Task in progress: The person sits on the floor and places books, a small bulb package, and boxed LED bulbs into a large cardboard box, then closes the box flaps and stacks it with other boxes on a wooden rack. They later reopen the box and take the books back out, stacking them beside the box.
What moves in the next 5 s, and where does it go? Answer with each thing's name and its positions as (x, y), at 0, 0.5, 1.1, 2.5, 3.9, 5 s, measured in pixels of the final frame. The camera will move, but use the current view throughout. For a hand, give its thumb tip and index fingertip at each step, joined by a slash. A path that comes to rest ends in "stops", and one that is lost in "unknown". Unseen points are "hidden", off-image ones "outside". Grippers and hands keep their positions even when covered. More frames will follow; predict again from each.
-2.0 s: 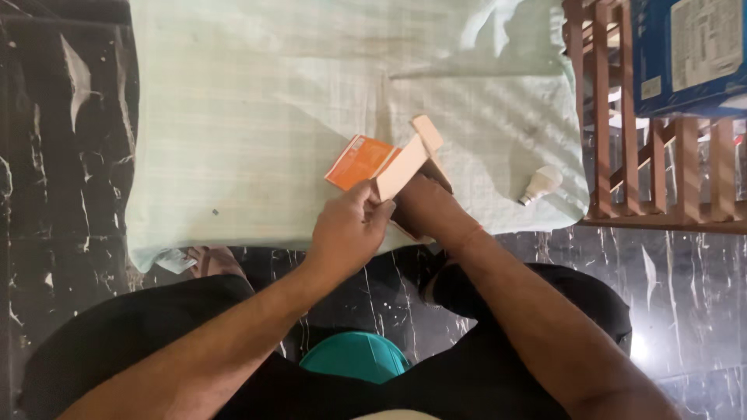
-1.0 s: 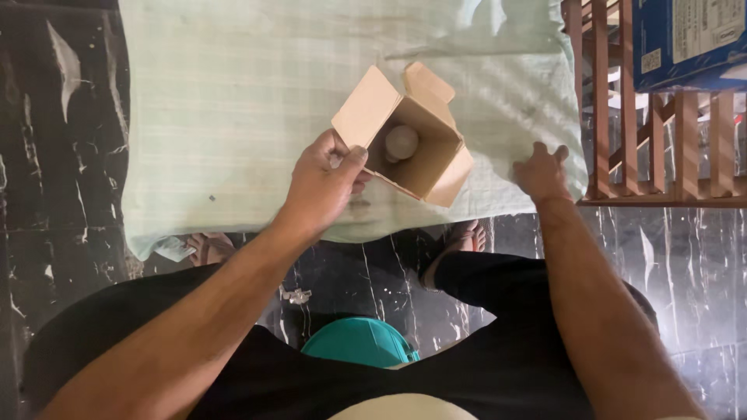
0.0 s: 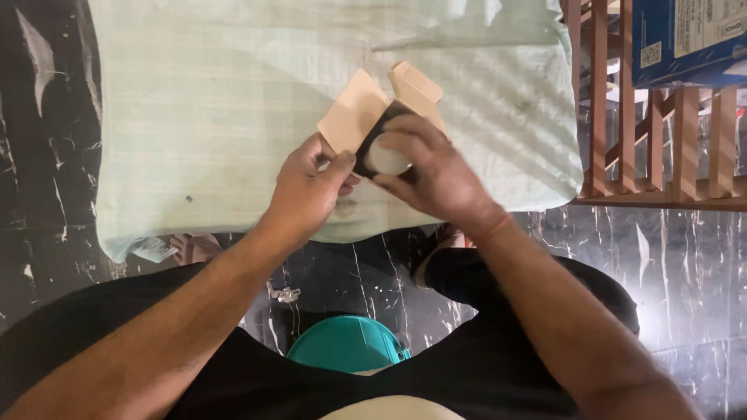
orange and red Halonix cardboard box: (383, 128) (393, 145) (378, 126) (392, 136) (377, 130) outside
left hand: (349, 154)/(348, 163) (379, 185)/(373, 181) (352, 153)/(347, 160) (363, 173)/(358, 153) (341, 146)/(333, 143) outside
right hand: (378, 181)/(383, 142) (378, 179)/(388, 156) (408, 128)/(408, 107) (406, 131)/(420, 111) (380, 190)/(380, 112) outside

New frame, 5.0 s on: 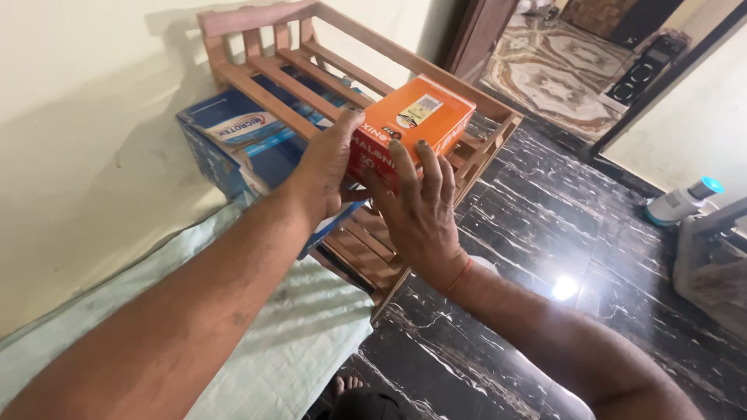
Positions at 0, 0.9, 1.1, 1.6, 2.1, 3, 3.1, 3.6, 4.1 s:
orange and red Halonix cardboard box: (411, 131) (406, 145) (406, 146) (408, 146) (409, 144) (279, 150) (178, 219) outside outside
left hand: (356, 109)/(379, 130) (335, 141)/(359, 151) (338, 130)/(361, 145) (352, 121)/(366, 142) (358, 122)/(366, 149) (209, 174)/(228, 176) (99, 251)/(140, 239) outside outside
right hand: (377, 202)/(365, 168) (358, 249)/(402, 199) (357, 244)/(407, 200) (343, 238)/(401, 192) (343, 231)/(406, 188) (273, 273)/(302, 213) (207, 339)/(221, 268) outside outside

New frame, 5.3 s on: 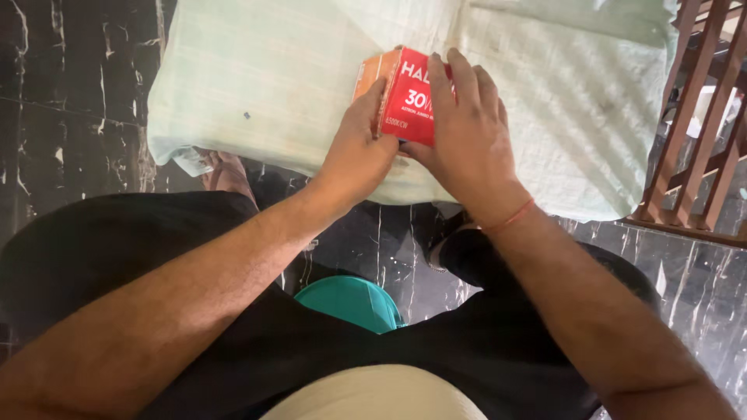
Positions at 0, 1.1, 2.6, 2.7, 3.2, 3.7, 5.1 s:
orange and red Halonix cardboard box: (403, 96) (425, 103) (423, 112) (422, 112) (428, 114) (430, 116) (428, 124)
left hand: (391, 136)/(387, 76) (385, 127)/(384, 73) (413, 129)/(399, 90) (412, 115)/(404, 97) (391, 95)/(391, 97) (378, 106)/(364, 55) (390, 140)/(374, 94)
right hand: (402, 149)/(436, 58) (505, 51)/(543, 15) (461, 87)/(472, 33) (447, 101)/(451, 56) (437, 139)/(426, 123) (447, 130)/(453, 110) (465, 128)/(489, 116)

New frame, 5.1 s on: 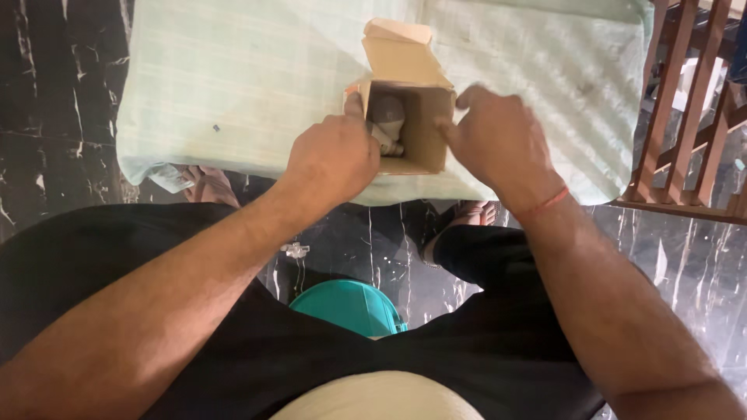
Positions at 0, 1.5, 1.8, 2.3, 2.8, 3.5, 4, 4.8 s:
orange and red Halonix cardboard box: (404, 121) (432, 130) (422, 115) (404, 115) (404, 118) (416, 108) (411, 112) (418, 116)
white LED bulb: (384, 141) hidden (409, 134) (524, 46) (515, 47) (601, 99) (605, 116) (608, 118)
left hand: (366, 141)/(347, 95) (397, 173)/(378, 108) (381, 151)/(356, 93) (366, 137)/(339, 89) (368, 140)/(342, 117) (376, 136)/(350, 99) (373, 139)/(350, 97) (379, 145)/(353, 95)
right hand: (441, 123)/(465, 108) (409, 168)/(404, 135) (409, 159)/(407, 103) (573, 25)/(520, 35) (564, 20)/(507, 30) (630, 83)/(617, 77) (626, 108)/(629, 115) (630, 64)/(649, 48)

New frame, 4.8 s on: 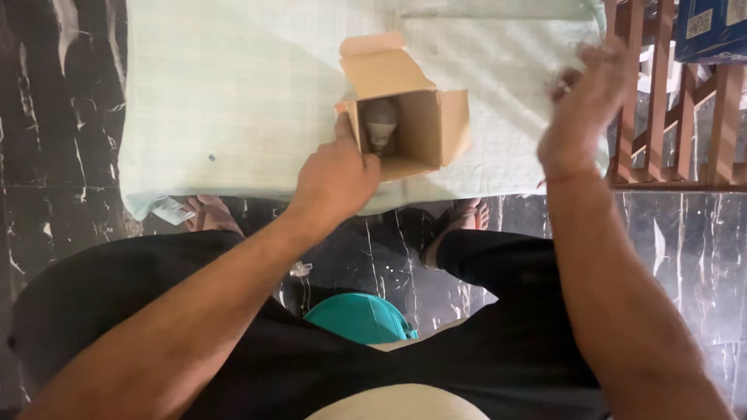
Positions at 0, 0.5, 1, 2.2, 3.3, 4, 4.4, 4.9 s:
orange and red Halonix cardboard box: (399, 126) (420, 155) (421, 171) (391, 128) stops
white Halonix LED bulb with greyish dome: (379, 124) hidden hidden (455, 80) (460, 78) (451, 80) (455, 81) (487, 86)
left hand: (365, 157)/(336, 114) (393, 202)/(374, 138) (390, 217)/(380, 162) (355, 154)/(328, 108) (355, 156)/(336, 140) (355, 157)/(335, 141) (357, 155)/(333, 136) (355, 154)/(334, 129)
right hand: (587, 56)/(602, 40) (397, 193)/(393, 165) (393, 199)/(385, 171) (454, 89)/(447, 54) (491, 66)/(456, 50) (443, 100)/(448, 54) (446, 103)/(453, 50) (500, 84)/(506, 55)

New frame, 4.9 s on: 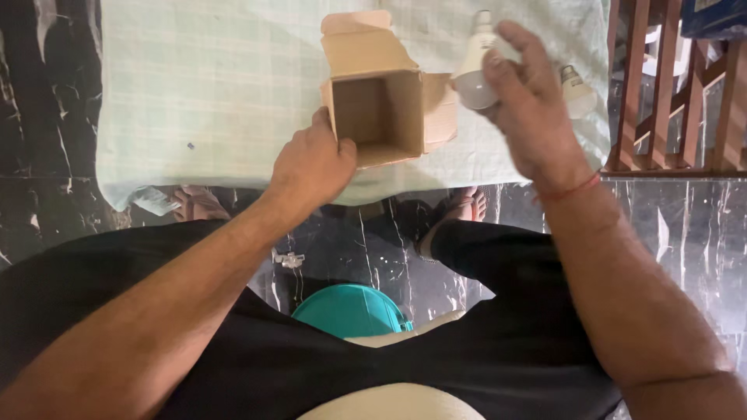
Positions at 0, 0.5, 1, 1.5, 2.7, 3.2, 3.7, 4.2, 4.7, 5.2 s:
orange and red Halonix cardboard box: (377, 114) (389, 117) (390, 118) (392, 120) (375, 126) (372, 122) (386, 107) (374, 104) (376, 105) (380, 110)
white Halonix LED bulb with greyish dome: (479, 66) (548, 120) (573, 138) (569, 137) stops
left hand: (342, 142)/(321, 115) (352, 144)/(337, 115) (352, 145)/(339, 113) (353, 146)/(339, 115) (337, 154)/(314, 115) (346, 146)/(317, 120) (306, 71)/(300, 100) (344, 116)/(341, 110) (342, 105)/(317, 89) (353, 107)/(337, 63)
right hand: (492, 65)/(500, 33) (533, 123)/(544, 118) (557, 140)/(575, 127) (543, 142)/(588, 121) (427, 130)/(446, 97) (434, 122)/(448, 96) (444, 114)/(457, 88) (441, 115)/(451, 85) (394, 165)/(395, 123) (439, 124)/(447, 95)

